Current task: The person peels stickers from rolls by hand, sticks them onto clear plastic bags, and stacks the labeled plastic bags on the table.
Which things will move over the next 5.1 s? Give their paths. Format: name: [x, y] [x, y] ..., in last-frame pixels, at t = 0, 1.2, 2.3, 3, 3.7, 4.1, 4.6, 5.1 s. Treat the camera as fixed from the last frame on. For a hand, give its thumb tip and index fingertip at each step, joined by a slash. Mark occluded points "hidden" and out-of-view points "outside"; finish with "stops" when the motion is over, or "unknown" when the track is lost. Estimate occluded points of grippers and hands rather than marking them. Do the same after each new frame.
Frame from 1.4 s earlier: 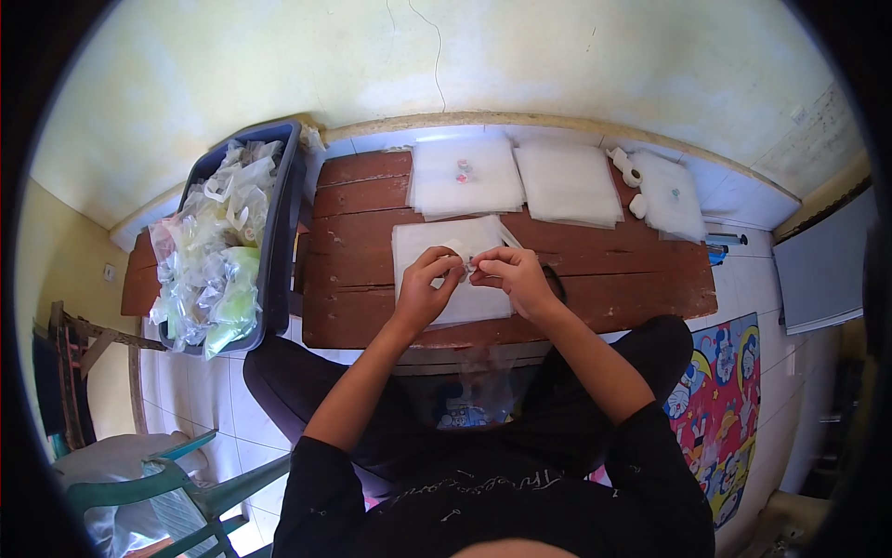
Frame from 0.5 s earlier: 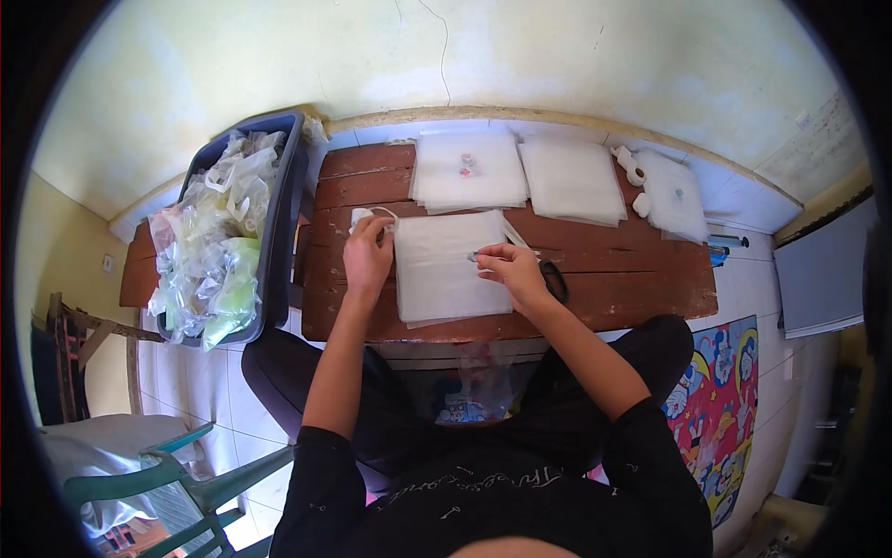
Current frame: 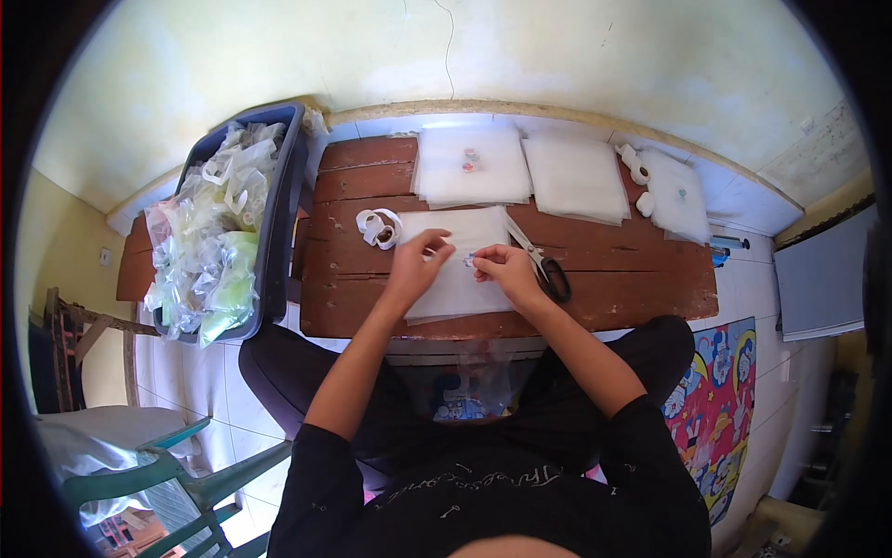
small round sticker: [470, 261] [462, 264] [464, 263] [482, 215] [483, 218] [476, 154] [473, 158] hidden
clear plastic bag: [453, 262] [453, 262] [456, 261] [476, 209] [474, 214] [473, 158] stops
left hand: [448, 249]/[443, 233] [452, 271]/[456, 266] [455, 272]/[455, 252] [447, 246]/[424, 224] [441, 242]/[435, 215] [439, 172]/[431, 157] [439, 196]/[432, 181] [393, 248]/[390, 228]
right hand: [476, 260]/[474, 259] [466, 262]/[468, 260] [496, 254]/[508, 229] [520, 216]/[525, 188] [519, 205]/[516, 194] [517, 140]/[511, 132] [487, 163]/[487, 152] [420, 251]/[416, 246]

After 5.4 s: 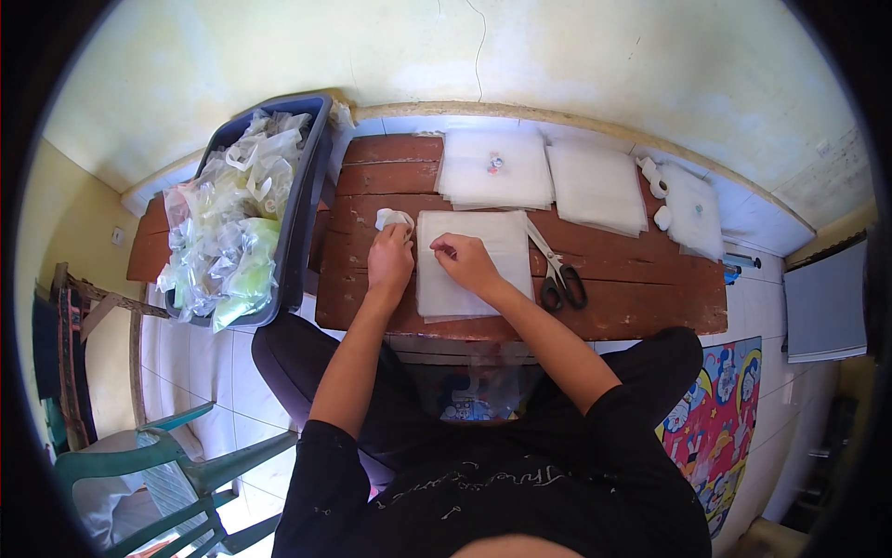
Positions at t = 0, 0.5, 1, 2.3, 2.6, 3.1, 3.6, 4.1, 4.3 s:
white sticker roll strip: [394, 222] [461, 246] [487, 261] [489, 261] [492, 260] [492, 260] [492, 259] [482, 253] [418, 223]
left hand: [411, 244]/[407, 230] [473, 254]/[465, 240] [496, 284]/[489, 264] [490, 267]/[491, 263] [492, 266]/[492, 261] [490, 268]/[491, 265] [489, 269]/[491, 266] [475, 258]/[473, 252] [413, 225]/[411, 217]
right hand: [437, 252]/[434, 246] [485, 261]/[484, 246] [502, 262]/[502, 262] [502, 265]/[499, 258] [505, 261]/[501, 257] [505, 260]/[502, 253] [500, 268]/[499, 256] [509, 256]/[509, 251] [508, 258]/[508, 252]

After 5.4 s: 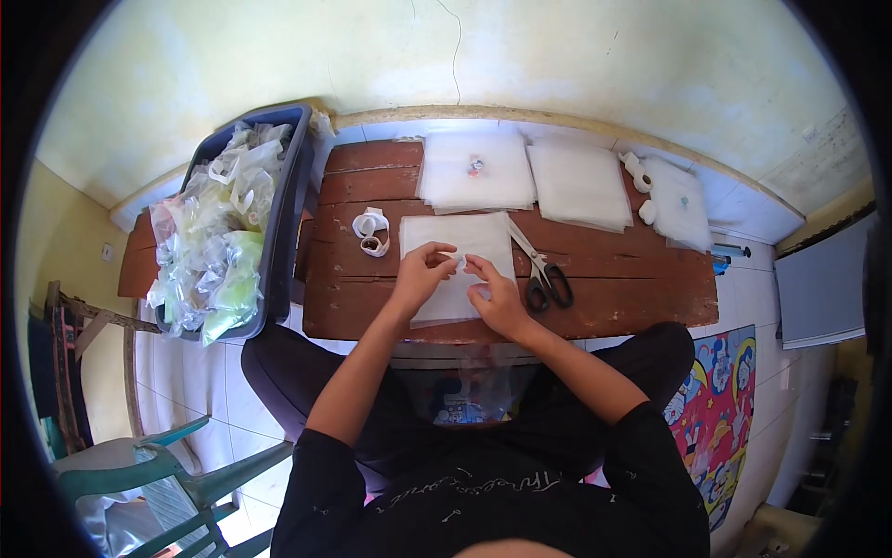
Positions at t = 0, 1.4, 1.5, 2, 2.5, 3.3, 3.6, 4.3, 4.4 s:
small round sticker: [461, 261] [460, 266] [461, 268] [465, 267] [479, 228] [482, 162] [480, 164] hidden hidden
clear plastic bag: [457, 268] [457, 268] [457, 268] [462, 267] [473, 225] [481, 167] [477, 170] stops
left hand: [456, 264]/[455, 250] [456, 267]/[448, 255] [456, 268]/[446, 257] [458, 273]/[455, 255] [444, 237]/[428, 217] [436, 171]/[439, 162] [431, 174]/[430, 162] [451, 189]/[446, 167] [451, 191]/[445, 170]
right hand: [472, 290]/[469, 257] [465, 272]/[466, 263] [466, 277]/[467, 262] [503, 260]/[516, 231] [515, 216]/[520, 204] [520, 160]/[521, 153] [511, 172]/[512, 157] [498, 173]/[507, 152] [498, 184]/[506, 167]

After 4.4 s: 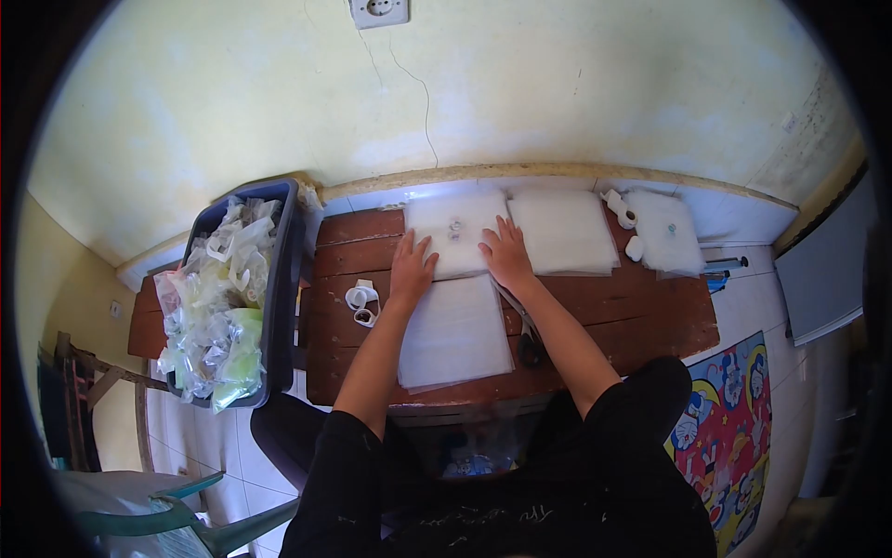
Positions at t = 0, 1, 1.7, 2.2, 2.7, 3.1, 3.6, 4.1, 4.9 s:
white sticker roll strip: [362, 301] [362, 301] [363, 298] [388, 296] [396, 293] [405, 307] [409, 313] [406, 306] [380, 310]
small round red-and-white sticker: hidden hidden hidden hidden [403, 295] [406, 310] [409, 312] [414, 306] [459, 321]
left hand: [436, 257]/[428, 237] [440, 350]/[441, 330] [371, 326]/[366, 312] [394, 306]/[389, 297] [405, 310]/[409, 299] [404, 312]/[409, 309] [409, 315]/[407, 309] [402, 311]/[400, 300] [366, 295]/[359, 292]
right hand: [481, 245]/[487, 227] [469, 346]/[468, 321] [437, 335]/[430, 314] [408, 319]/[398, 297] [412, 300]/[410, 289] [412, 314]/[406, 304] [417, 317]/[411, 307] [420, 308]/[420, 300] [469, 358]/[468, 317]

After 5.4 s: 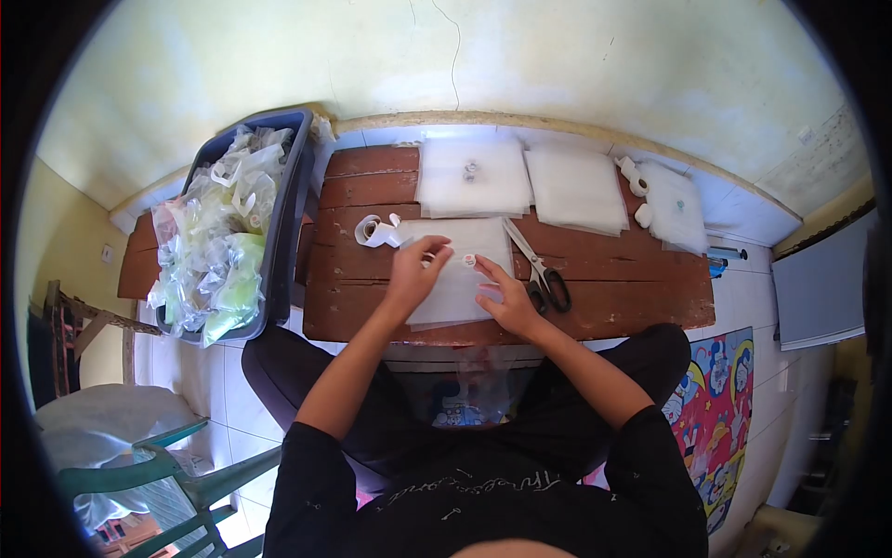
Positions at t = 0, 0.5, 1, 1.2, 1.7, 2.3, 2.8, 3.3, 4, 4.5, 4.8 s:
small round red-and-white sticker: [470, 259] [465, 264] [475, 265] [465, 267] [461, 272] [459, 274] [459, 274] [461, 272] [487, 240] [483, 176] [480, 140]
clear plastic bag: [456, 271] [456, 271] [456, 271] [456, 271] [456, 271] [456, 271] [456, 271] [459, 271] [481, 240] [511, 167] [491, 134]
left hand: [447, 254]/[442, 238] [462, 266]/[461, 250] [450, 269]/[452, 248] [444, 276]/[445, 257] [453, 270]/[449, 259] [456, 272]/[452, 259] [458, 271]/[451, 258] [451, 285]/[444, 252] [450, 239]/[428, 218] [457, 165]/[445, 166] [458, 147]/[469, 152]
right hand: [479, 298]/[479, 256] [479, 287]/[478, 257] [477, 266]/[478, 270] [471, 263]/[469, 271] [465, 270]/[465, 278] [460, 272]/[467, 277] [466, 287]/[466, 268] [496, 269]/[508, 234] [522, 211]/[518, 211] [537, 149]/[532, 150] [532, 118]/[524, 112]

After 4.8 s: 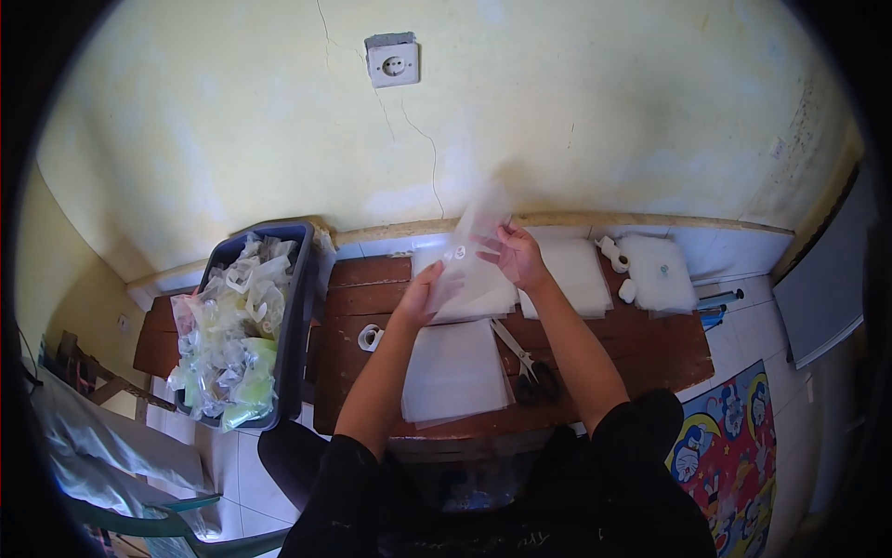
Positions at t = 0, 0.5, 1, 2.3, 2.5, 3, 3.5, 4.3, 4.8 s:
white sticker roll strip: [371, 338] [371, 338] [371, 338] [378, 342] [373, 336] [377, 339] [401, 332] [439, 378] [448, 368]
small round red-and-white sticker: [459, 252] [461, 277] [459, 275] hidden hidden hidden hidden hidden hidden
clear plastic bag: [467, 247] [461, 278] stops
left hand: [440, 260]/[453, 261] [431, 279]/[417, 264] [441, 305]/[438, 290] [373, 346]/[374, 333] [369, 338]/[370, 327] [375, 346]/[374, 330] [384, 328]/[380, 313] [453, 372]/[450, 347] [454, 367]/[453, 355]
right hand: [501, 227]/[494, 223] [498, 265]/[498, 261] [488, 296]/[491, 279] [398, 352]/[390, 330] [396, 351]/[383, 333] [392, 343]/[385, 335] [455, 337]/[450, 328] [460, 371]/[453, 345] [462, 371]/[466, 369]

